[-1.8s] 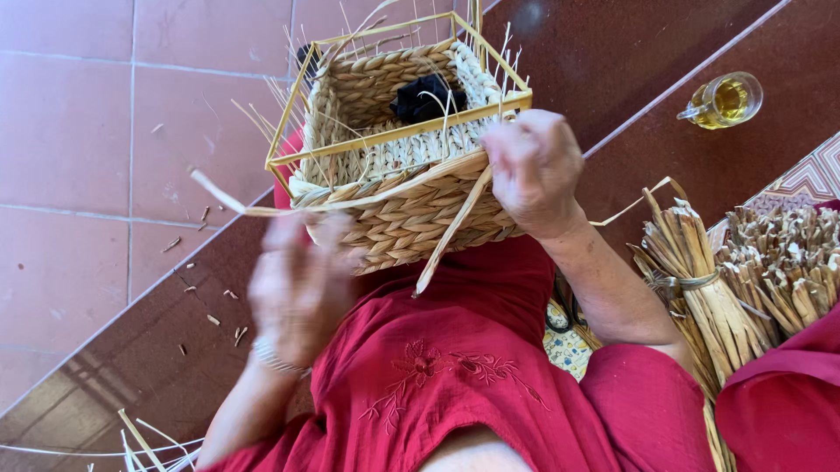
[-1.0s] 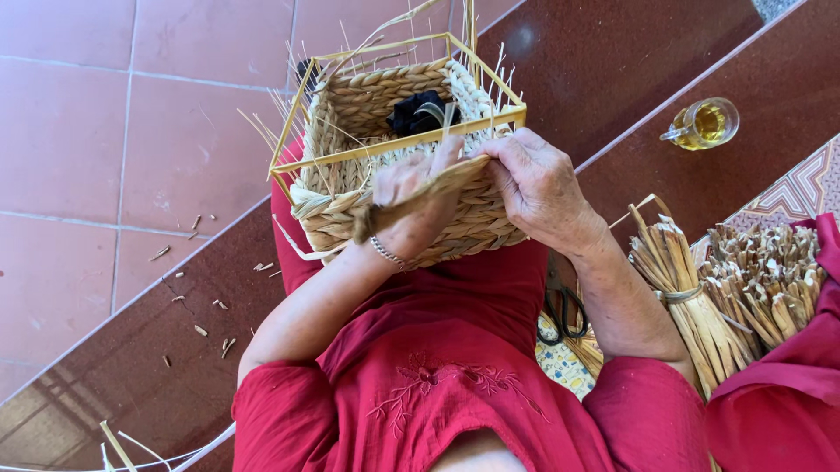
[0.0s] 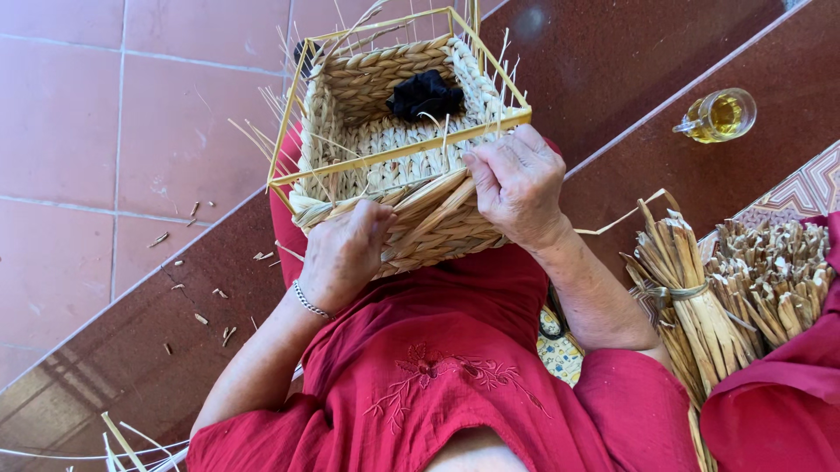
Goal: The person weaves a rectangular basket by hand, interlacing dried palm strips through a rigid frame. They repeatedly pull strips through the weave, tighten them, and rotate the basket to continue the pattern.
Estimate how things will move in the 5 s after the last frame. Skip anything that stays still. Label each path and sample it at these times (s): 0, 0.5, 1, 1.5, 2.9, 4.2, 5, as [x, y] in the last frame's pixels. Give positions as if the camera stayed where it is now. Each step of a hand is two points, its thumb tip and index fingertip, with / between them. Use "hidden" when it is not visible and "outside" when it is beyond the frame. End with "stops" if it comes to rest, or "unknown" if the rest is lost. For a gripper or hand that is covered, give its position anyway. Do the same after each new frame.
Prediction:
rectangular woven basket with yellow frame: [400, 151] [409, 152] [404, 151] [411, 146] [413, 149] [432, 147] [420, 138]
left hand: [392, 220]/[383, 215] [406, 236]/[411, 214] [457, 158]/[433, 169] [443, 230]/[454, 199] [343, 224]/[315, 237] [320, 147]/[305, 171] [294, 164]/[285, 193]
right hand: [468, 153]/[480, 159] [457, 158]/[455, 146] [474, 166]/[469, 161] [459, 176]/[457, 170] [515, 150]/[531, 144] [551, 117]/[557, 97] [548, 137]/[545, 129]

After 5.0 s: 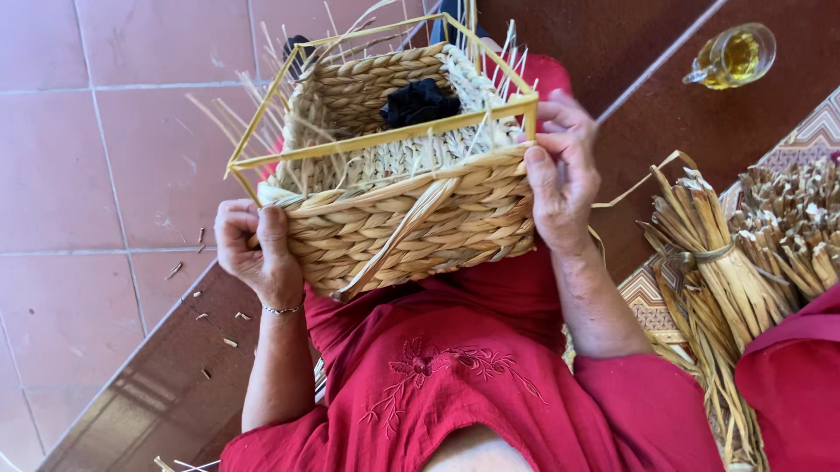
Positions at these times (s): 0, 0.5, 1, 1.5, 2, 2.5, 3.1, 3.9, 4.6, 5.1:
rectangular woven basket with yellow frame: [394, 164] [399, 178] [392, 179] [400, 172] [407, 179] [409, 181] [409, 182] [402, 168] [393, 163] [381, 171]
left hand: [270, 204]/[265, 234] [299, 236]/[280, 242] [379, 265]/[370, 250] [410, 251]/[419, 224] [251, 53]/[269, 40] [419, 212]/[439, 209] [407, 188]/[390, 167] [319, 166]/[306, 164] [333, 210]/[329, 165] [297, 243]/[310, 164]
right hand: [526, 150]/[523, 141] [439, 193]/[422, 184] [449, 220]/[412, 203] [452, 222]/[433, 195] [408, 249]/[428, 203] [427, 238]/[421, 212] [438, 228]/[428, 212] [398, 195]/[377, 173] [395, 200]/[384, 170] [375, 210]/[345, 198]

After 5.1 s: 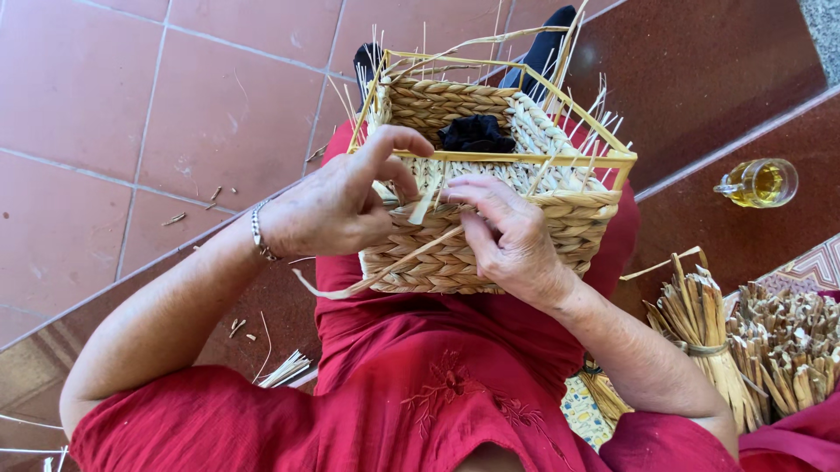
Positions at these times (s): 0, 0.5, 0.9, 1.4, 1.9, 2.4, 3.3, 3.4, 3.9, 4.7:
rectangular woven basket with yellow frame: [486, 177] [485, 175] [481, 175] [477, 175] [477, 167] [480, 161] [483, 162] [483, 163] [507, 175] [396, 163]
left hand: [380, 220]/[420, 151] [430, 197]/[409, 194] [412, 222]/[410, 208] [454, 200]/[447, 198] [459, 259]/[465, 225] [385, 204]/[384, 202] [452, 242]/[467, 215] [428, 232]/[436, 207] [376, 204]/[364, 206] [265, 174]/[265, 176]
right hand: [464, 211]/[445, 192] [447, 231]/[436, 218] [452, 243]/[439, 229] [487, 203]/[493, 174] [488, 164]/[486, 154] [463, 209]/[450, 188] [461, 178]/[456, 170] [468, 184]/[449, 170] [492, 172]/[504, 175] [640, 273]/[650, 270]

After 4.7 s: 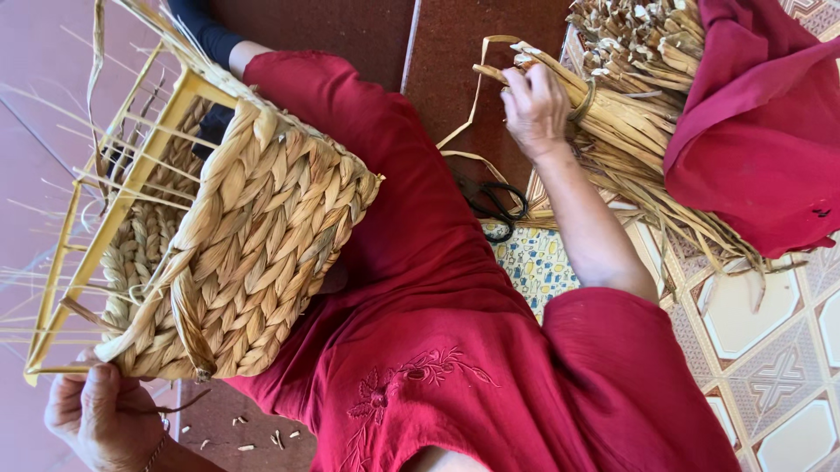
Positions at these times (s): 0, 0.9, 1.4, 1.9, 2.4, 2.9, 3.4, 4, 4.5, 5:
rectangular woven basket with yellow frame: [217, 229] [178, 248] [186, 240] [202, 222] [258, 191] [194, 227] [172, 248] [154, 251] [151, 252] [132, 267]
long dried palm strip: hidden hidden [622, 199] [615, 186] [531, 209] [384, 258] outside [116, 455] [140, 438] [132, 370]
left hand: [104, 370]/[107, 370] [50, 412]/[49, 423] [52, 384]/[53, 388] [74, 381]/[78, 371] [316, 305]/[311, 301] [256, 321]/[255, 297] outside [169, 321]/[139, 323] [200, 368]/[138, 353] [101, 356]/[48, 349]
right hand: [507, 90]/[510, 80] [566, 124]/[567, 126] [572, 180]/[579, 164] [565, 164]/[567, 156] [489, 172]/[477, 158] [461, 170]/[456, 160] [247, 259]/[218, 239] [198, 296]/[167, 315] [145, 273]/[126, 270] [145, 318]/[100, 332]

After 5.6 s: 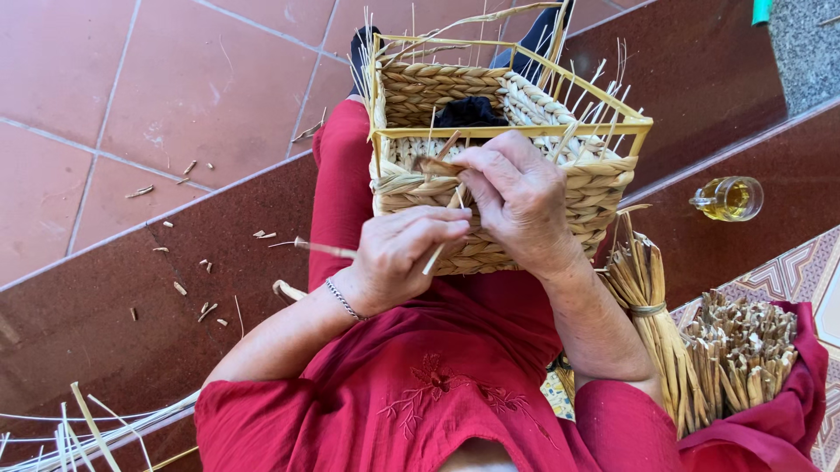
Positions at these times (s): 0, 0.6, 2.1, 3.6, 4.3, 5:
long dried palm strip: [453, 203] [415, 259] [243, 207] [288, 191] [380, 241] [395, 237]
left hand: [456, 236]/[455, 222] [422, 201]/[408, 197] [434, 215]/[449, 193] [381, 210]/[388, 194] [405, 172]/[420, 151] [387, 176]/[387, 151]
right hand: [462, 174]/[461, 159] [453, 166]/[467, 157] [466, 171]/[463, 160] [435, 185]/[435, 166] [396, 208]/[421, 167] [512, 193]/[515, 185]

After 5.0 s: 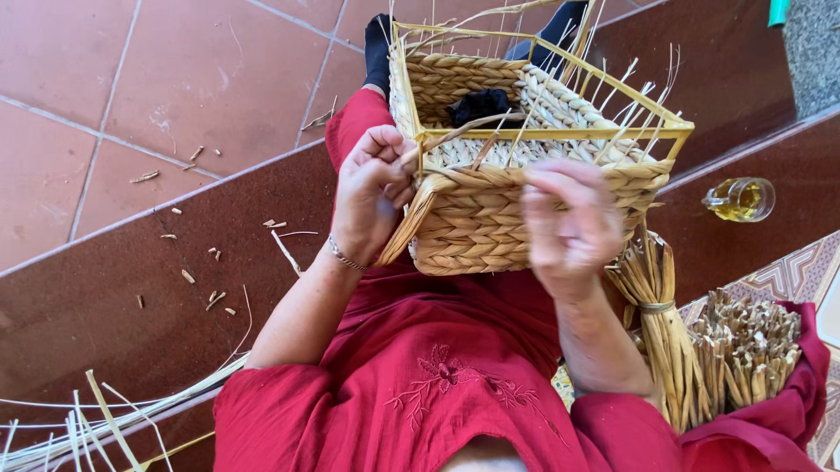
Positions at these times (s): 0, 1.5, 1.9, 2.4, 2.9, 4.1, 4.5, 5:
rectangular woven basket with yellow frame: [528, 155] [510, 159] [512, 162] [420, 154] [377, 143] [506, 161] [476, 152] [470, 147]
long dried palm strip: [404, 229] [382, 235] [382, 235] [382, 235] [382, 235] [361, 236] [372, 231] [369, 232]
long dried palm strip: hidden hidden hidden hidden [608, 375] [148, 277] [168, 193] [273, 195]
left hand: [397, 166]/[397, 139] [317, 160]/[337, 159] [299, 143]/[324, 153] [218, 125]/[237, 156] [189, 103]/[215, 118] outside [358, 160]/[353, 151] [401, 178]/[406, 161]
right hand: [531, 187]/[534, 178] [450, 184]/[462, 167] [677, 201]/[681, 201] [619, 338]/[623, 337] [596, 356]/[602, 352] [426, 174]/[430, 154] [423, 175]/[423, 165] [424, 171]/[422, 162]

